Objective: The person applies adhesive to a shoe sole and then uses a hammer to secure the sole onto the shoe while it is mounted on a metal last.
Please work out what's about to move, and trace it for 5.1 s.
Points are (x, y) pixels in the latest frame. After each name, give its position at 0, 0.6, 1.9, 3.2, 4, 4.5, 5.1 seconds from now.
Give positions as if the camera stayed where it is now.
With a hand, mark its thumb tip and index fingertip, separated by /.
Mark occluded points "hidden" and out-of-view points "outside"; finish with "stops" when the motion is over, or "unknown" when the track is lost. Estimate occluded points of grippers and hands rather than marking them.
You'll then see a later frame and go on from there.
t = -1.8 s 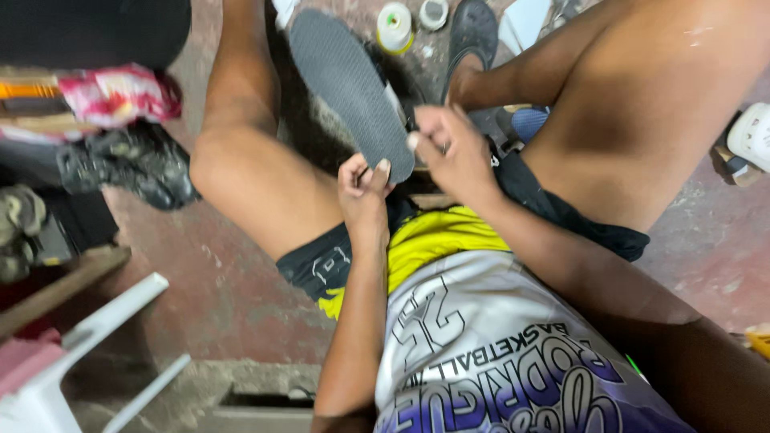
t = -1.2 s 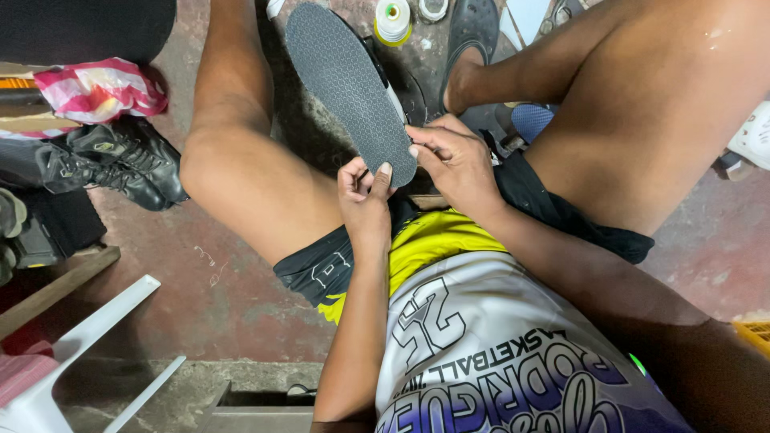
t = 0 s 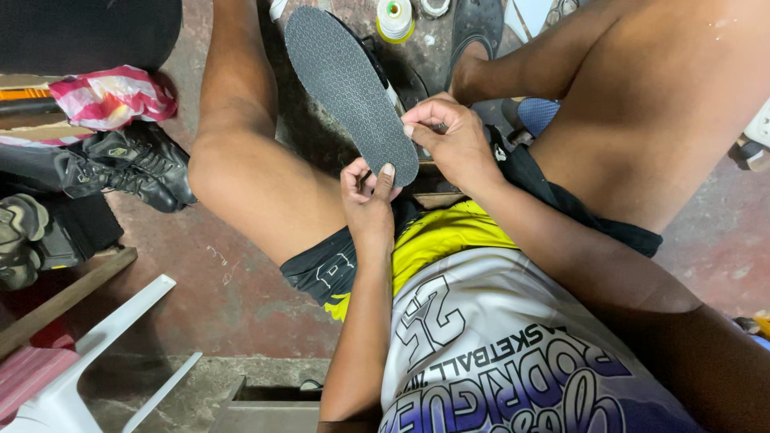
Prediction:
left hand: (389, 168)/(373, 161) (390, 171)/(372, 167) (397, 164)/(351, 140) (411, 162)/(355, 133) (403, 163)/(353, 139) (385, 155)/(360, 145) (383, 151)/(359, 148)
right hand: (408, 130)/(407, 123) (415, 171)/(418, 182) (398, 187)/(415, 190) (408, 143)/(409, 138) (414, 140)/(414, 141) (408, 134)/(406, 124) (406, 133)/(404, 130)

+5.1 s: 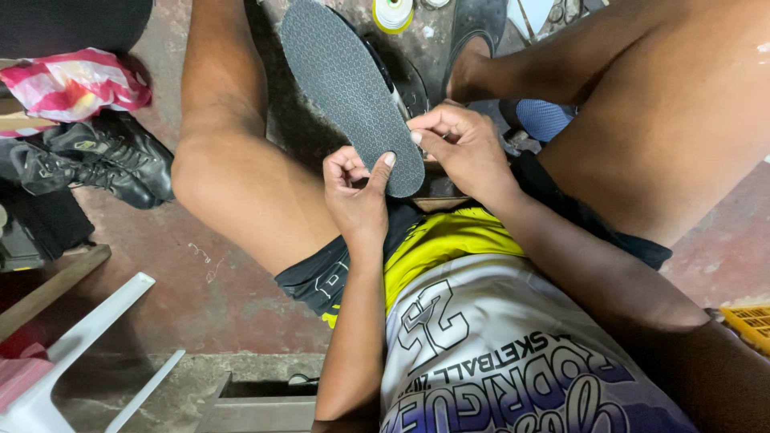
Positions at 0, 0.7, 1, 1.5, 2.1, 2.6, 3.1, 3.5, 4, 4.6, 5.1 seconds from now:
left hand: (390, 156)/(364, 153) (372, 148)/(357, 158) (368, 146)/(356, 163) (378, 145)/(362, 167) (378, 141)/(360, 164) (374, 138)/(358, 165) (380, 136)/(359, 164) (378, 138)/(359, 166) (387, 151)/(354, 131) (390, 154)/(334, 123) (364, 114)/(327, 113)
right hand: (415, 137)/(412, 133) (408, 137)/(411, 121) (400, 131)/(407, 125) (411, 135)/(412, 131) (408, 146)/(410, 126) (403, 135)/(410, 120) (385, 103)/(407, 117) (405, 115)/(418, 123) (416, 169)/(425, 146) (407, 173)/(424, 133) (399, 168)/(418, 120)

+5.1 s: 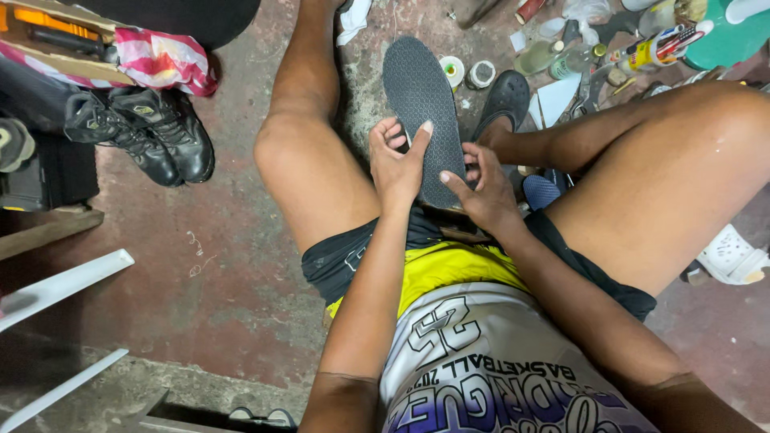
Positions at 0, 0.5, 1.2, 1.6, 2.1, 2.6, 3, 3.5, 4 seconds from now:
shoe with grey textured sole: (423, 120) (423, 128) (436, 126) (448, 118) (428, 137) (432, 138) (426, 132) (414, 121) (399, 126)
left hand: (429, 129)/(392, 123) (416, 102)/(400, 107) (436, 78)/(400, 33) (473, 28)/outside (473, 109)/(449, 46) (477, 92)/(436, 30) (472, 111)/(430, 56) (483, 173)/(431, 117) (381, 154)/(368, 137)
right hand: (442, 181)/(465, 149) (440, 183)/(460, 147) (443, 180)/(462, 145) (446, 166)/(466, 139) (427, 197)/(448, 158) (425, 226)/(442, 194) (427, 199)/(431, 182) (420, 212)/(426, 200) (554, 286)/(547, 240)

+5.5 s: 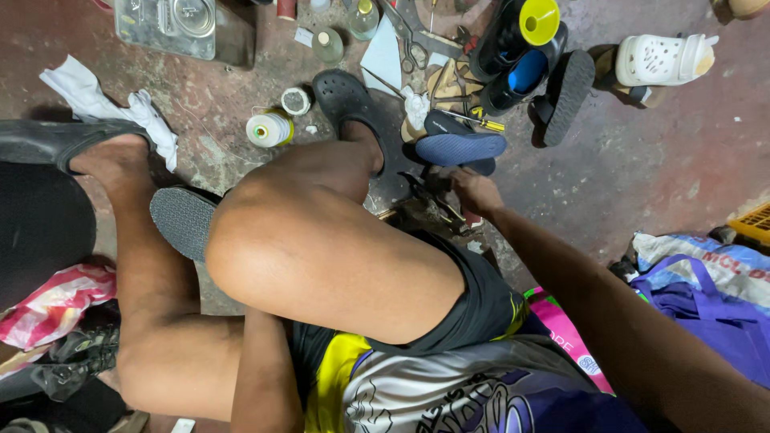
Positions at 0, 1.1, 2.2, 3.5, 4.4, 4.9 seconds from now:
shoe with grey textured sole: (192, 225) (247, 259) (226, 236) (192, 262) (196, 244) (195, 240)
wooden-handled hammer: hidden (434, 127) (292, 39) (108, 274) (194, 281) (184, 273)
left hand: (194, 231)/(185, 219) (114, 130)/(106, 123) (87, 144)/(89, 141) (229, 274)/(203, 255) (236, 257)/(211, 245) (247, 254)/(224, 243)
right hand: (453, 187)/(446, 176) (432, 141)/(424, 125) (273, 56)/(276, 50) (156, 316)/(135, 272) (193, 291)/(195, 263) (195, 303)/(192, 276)

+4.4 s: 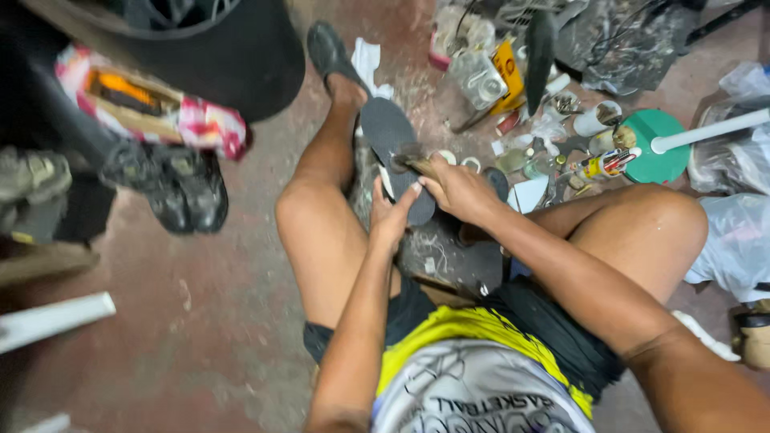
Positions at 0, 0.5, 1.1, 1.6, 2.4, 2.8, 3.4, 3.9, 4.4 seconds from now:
wooden-handled hammer: (421, 166) (428, 156) (446, 155) (447, 84) (414, 156) (425, 145) (469, 133) (464, 110) (437, 117)
right hand: (422, 169)/(430, 158) (416, 176)/(418, 163) (454, 155)/(458, 144) (437, 130)/(443, 123) (415, 159)/(427, 147) (431, 166)/(429, 148) (447, 145)/(452, 132) (452, 128)/(464, 125) (432, 158)/(434, 141)

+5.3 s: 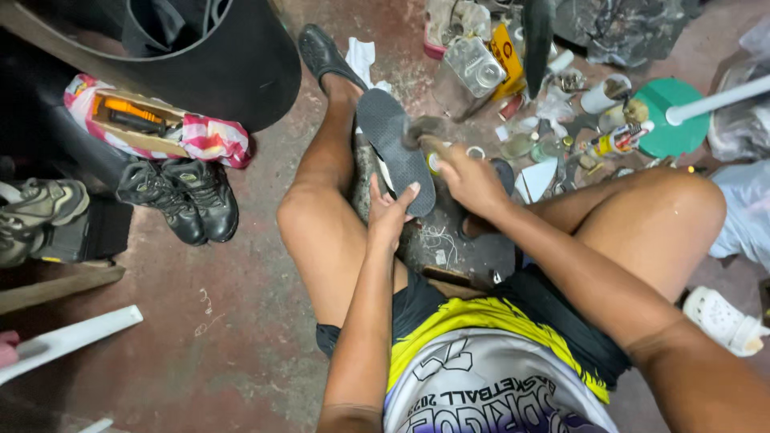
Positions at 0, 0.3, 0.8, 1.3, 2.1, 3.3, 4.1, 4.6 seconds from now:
wooden-handled hammer: (436, 147) (508, 110) (422, 158) (474, 156) (554, 112) (428, 176) (438, 190) (489, 179)
left hand: (414, 189)/(372, 178) (411, 188)/(374, 173) (419, 186)/(389, 165) (443, 204)/(377, 165) (440, 188)/(379, 156) stops
right hand: (450, 145)/(452, 153) (482, 123)/(476, 129) (425, 174)/(430, 160) (462, 179)/(465, 177) (508, 135)/(502, 132) (433, 189)/(442, 168) (436, 212)/(448, 206) (459, 181)/(450, 182)

